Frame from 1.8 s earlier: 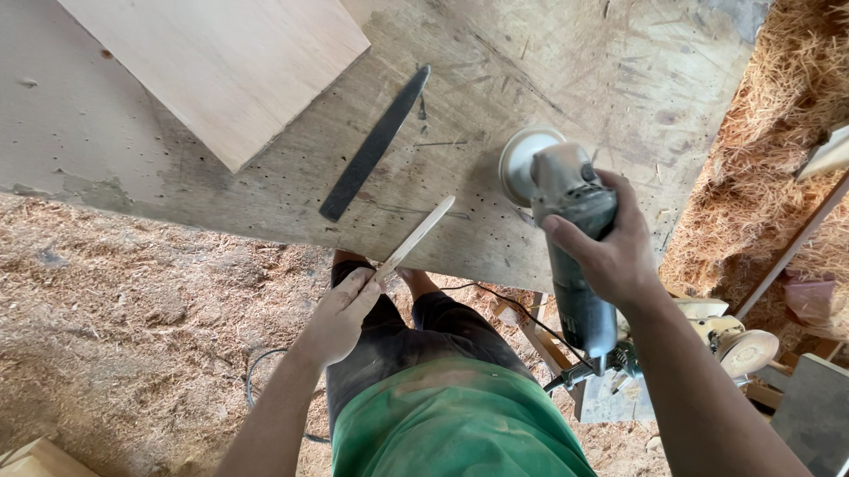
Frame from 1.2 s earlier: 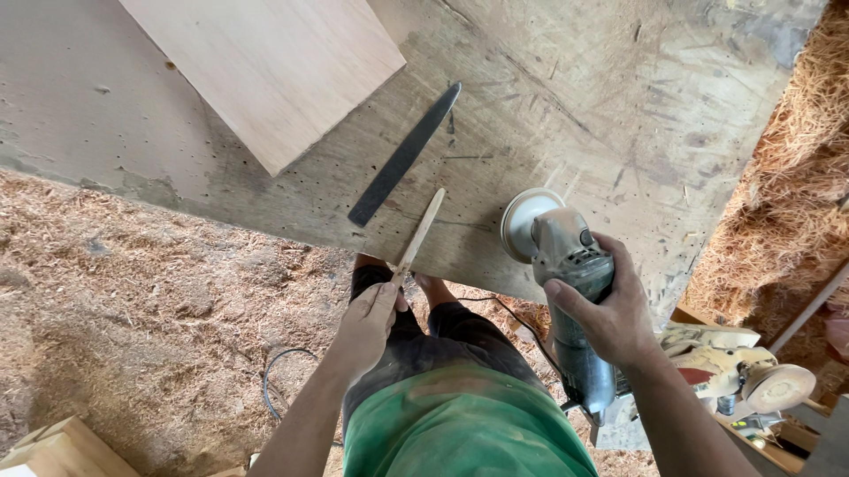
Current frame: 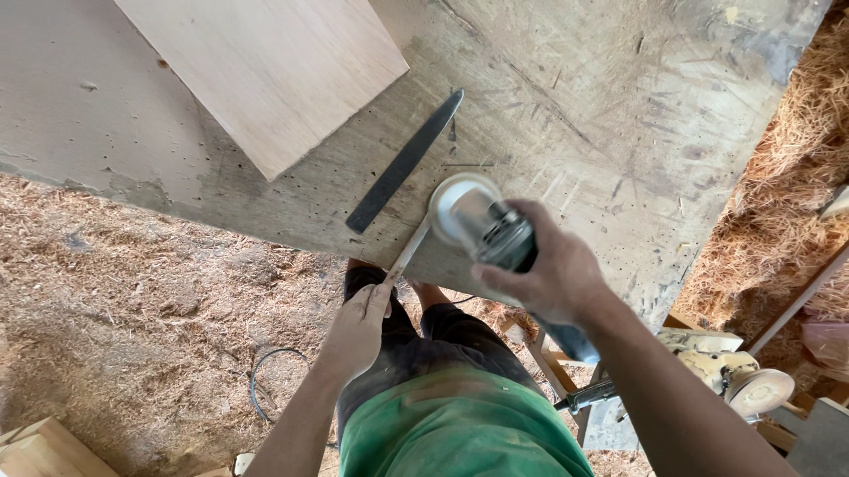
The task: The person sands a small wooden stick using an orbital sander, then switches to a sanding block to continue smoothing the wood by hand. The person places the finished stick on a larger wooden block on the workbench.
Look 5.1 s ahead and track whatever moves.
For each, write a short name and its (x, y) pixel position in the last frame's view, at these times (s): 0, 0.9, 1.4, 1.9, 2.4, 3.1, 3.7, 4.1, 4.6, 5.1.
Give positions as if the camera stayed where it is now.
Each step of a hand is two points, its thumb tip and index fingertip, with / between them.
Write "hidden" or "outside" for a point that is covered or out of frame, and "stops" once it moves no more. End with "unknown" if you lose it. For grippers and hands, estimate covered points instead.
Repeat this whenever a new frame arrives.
grey angle grinder with sanding disc: (511, 252) (550, 237) (505, 263) (553, 258) (471, 295) (549, 261) (470, 292) (524, 262) (532, 272) (458, 295)
pale pointed wooden stick: (413, 246) (416, 243) (413, 251) (408, 242) (391, 269) (408, 245) (386, 264) (401, 247) (396, 244) (378, 265)
left hand: (381, 286)/(384, 314) (384, 284)/(388, 314) (384, 285)/(386, 313) (381, 286)/(387, 304) (372, 283)/(379, 306) (371, 279)/(380, 302) (372, 288)/(371, 292) (371, 288)/(371, 287) (362, 281)/(365, 301) (361, 280)/(365, 304)
right hand: (477, 276)/(513, 208) (509, 246)/(556, 186) (474, 293)/(501, 225) (523, 273)/(561, 216) (447, 329)/(470, 248) (520, 265)/(563, 217) (445, 327)/(472, 246) (490, 264)/(534, 213) (501, 285)/(540, 223) (434, 333)/(461, 246)

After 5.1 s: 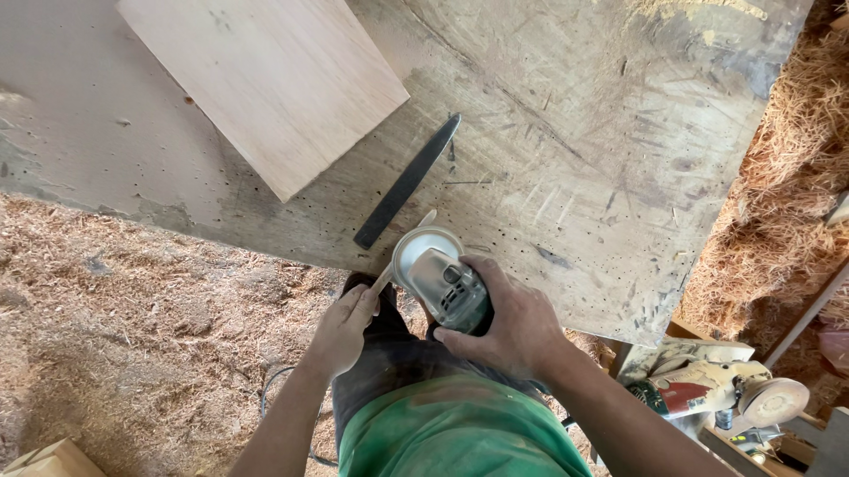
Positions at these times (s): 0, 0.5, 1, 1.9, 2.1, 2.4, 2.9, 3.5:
grey angle grinder with sanding disc: (464, 303) (476, 298) (550, 250) (466, 297) (505, 268) (540, 266) (516, 264) (469, 309)
pale pointed wooden stick: (387, 276) (395, 271) (413, 256) (391, 280) (407, 261) (412, 256) (414, 257) (395, 280)
left hand: (371, 290)/(375, 313) (371, 288)/(374, 317) (375, 285)/(378, 312) (377, 294)/(379, 307) (377, 294)/(381, 298) (378, 293)/(383, 294) (380, 294)/(382, 298) (374, 289)/(379, 317)
right hand: (442, 340)/(466, 257) (451, 333)/(473, 251) (516, 256)/(557, 198) (443, 333)/(467, 250) (472, 294)/(517, 234) (510, 276)/(549, 220) (489, 290)/(528, 228) (449, 349)/(468, 265)

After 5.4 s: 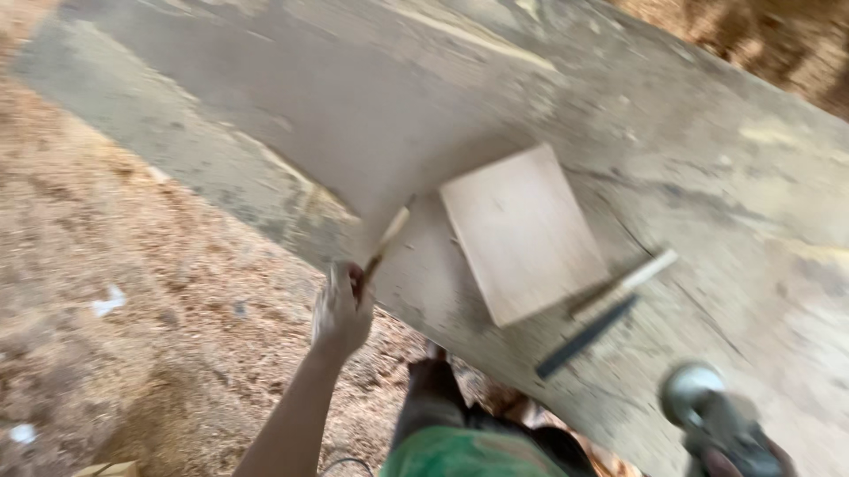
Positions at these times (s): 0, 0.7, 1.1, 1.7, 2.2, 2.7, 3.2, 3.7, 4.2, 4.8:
grey angle grinder with sanding disc: (723, 437) outside (671, 473) (675, 468) outside outside (693, 469) outside outside outside
tan pointed wooden stick: (385, 244) (572, 410) (566, 420) (574, 418) (582, 413) (574, 426) (589, 424) (578, 422) (581, 423) (575, 423)
left hand: (369, 286)/(358, 276) (542, 440)/(541, 436) (545, 438)/(543, 428) (542, 442)/(537, 432) (547, 447)/(543, 432) (556, 455)/(548, 435) (557, 457)/(548, 438) (551, 456)/(540, 445) (545, 442)/(534, 444) (543, 442)/(532, 444)
right hand: (697, 445)/(726, 425) outside/(715, 447) outside/(673, 434) outside/(680, 429) outside/(759, 441) outside/(673, 449) outside/(694, 429) outside/(756, 441) outside/(708, 465) outside/(697, 461)

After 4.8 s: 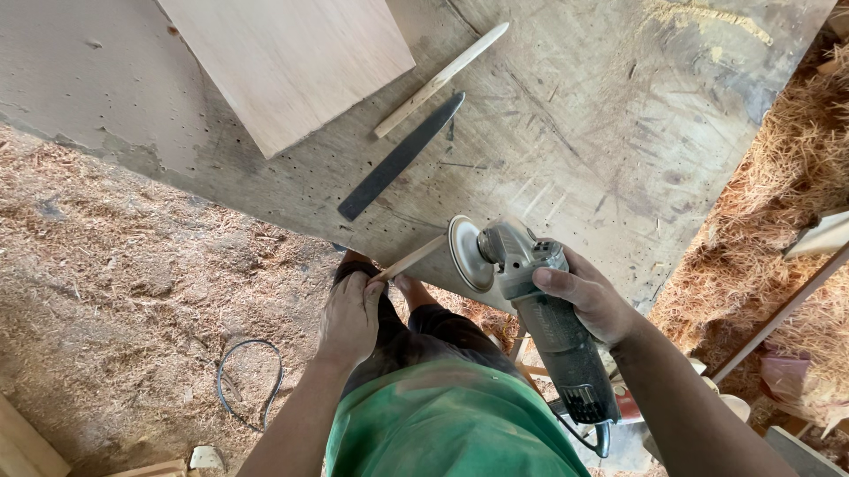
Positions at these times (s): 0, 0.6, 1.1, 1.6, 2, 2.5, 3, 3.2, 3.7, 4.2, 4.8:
grey angle grinder with sanding disc: (545, 305) (545, 306) (534, 275) (493, 277) (522, 288) (538, 274) (478, 297) (483, 286) (527, 270) (544, 250) (467, 298)
tan pointed wooden stick: (413, 257) (414, 255) (414, 249) (411, 254) (417, 250) (418, 250) (401, 256) (404, 253) (414, 251) (417, 246) (392, 270)
left hand: (377, 282)/(370, 288) (378, 282)/(372, 289) (375, 286)/(376, 278) (377, 292)/(374, 287) (378, 292)/(376, 284) (379, 290)/(376, 281) (371, 280)/(385, 282) (371, 282)/(384, 293) (372, 282)/(385, 293) (372, 280)/(387, 288) (371, 277)/(386, 295)
right hand: (540, 275)/(520, 264) (540, 273)/(519, 266) (503, 300)/(540, 235) (467, 311)/(505, 238) (495, 307)/(535, 244) (512, 272)/(554, 229) (455, 334)/(486, 252) (459, 324)/(491, 251) (492, 294)/(526, 227) (508, 271)/(552, 210) (448, 337)/(472, 255)

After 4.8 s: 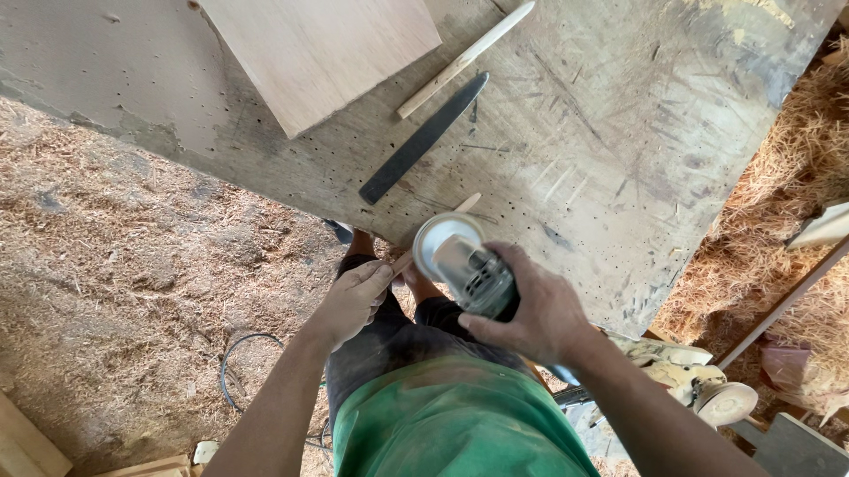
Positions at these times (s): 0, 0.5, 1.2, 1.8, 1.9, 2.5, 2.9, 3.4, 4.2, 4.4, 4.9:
grey angle grinder with sanding disc: (486, 286) (532, 263) (567, 241) (520, 267) (571, 245) (506, 272) (525, 269) (578, 258) (473, 295) (512, 269) (506, 275)
tan pointed wooden stick: (407, 260) (422, 240) (431, 237) (424, 243) (432, 239) (422, 245) (429, 243) (431, 241) (396, 262) (425, 244) (420, 247)
left hand: (387, 266)/(401, 285) (383, 268)/(398, 264) (382, 269)/(398, 273) (382, 272)/(391, 269) (383, 273)/(389, 268) stops
right hand: (468, 324)/(490, 244) (502, 287)/(541, 220) (532, 244)/(567, 191) (494, 295)/(530, 232) (530, 258)/(574, 198) (485, 306)/(515, 232) (498, 298)/(542, 238) (548, 252)/(588, 207) (456, 334)/(479, 253) (485, 302)/(525, 234) (485, 314)/(518, 241)

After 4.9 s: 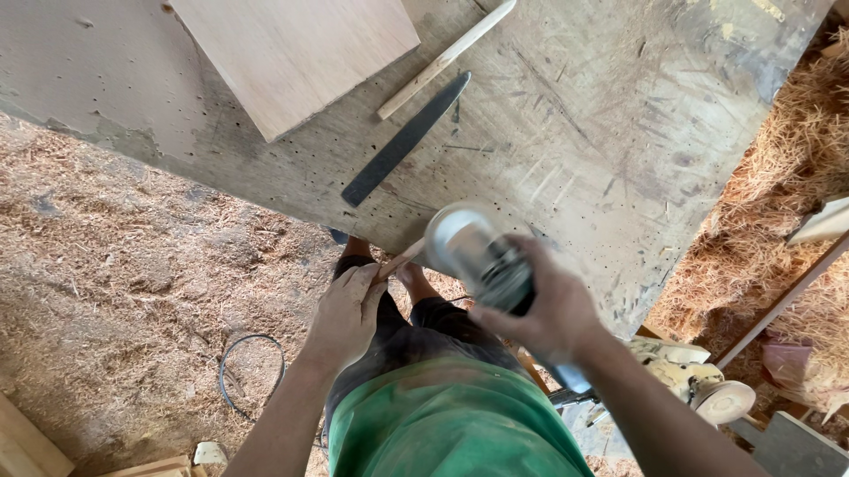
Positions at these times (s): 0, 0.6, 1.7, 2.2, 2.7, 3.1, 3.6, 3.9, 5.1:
grey angle grinder with sanding disc: (500, 278) (572, 250) (550, 272) (469, 303) (567, 276) (473, 304) (558, 281) (473, 300) (565, 257)
tan pointed wooden stick: (414, 250) (428, 247) (429, 250) (452, 225) (431, 247) (462, 223) (428, 244) (457, 221) (428, 244)
left hand: (381, 285)/(379, 268) (380, 284)/(378, 268) (384, 285)/(379, 269) (393, 290)/(391, 275) stops
right hand: (480, 318)/(513, 244) (536, 249)/(580, 193) (519, 290)/(561, 230) (456, 342)/(474, 260) (538, 267)/(582, 223) (455, 342)/(478, 260) (531, 285)/(572, 235) (459, 337)/(486, 258) (538, 255)/(579, 211)

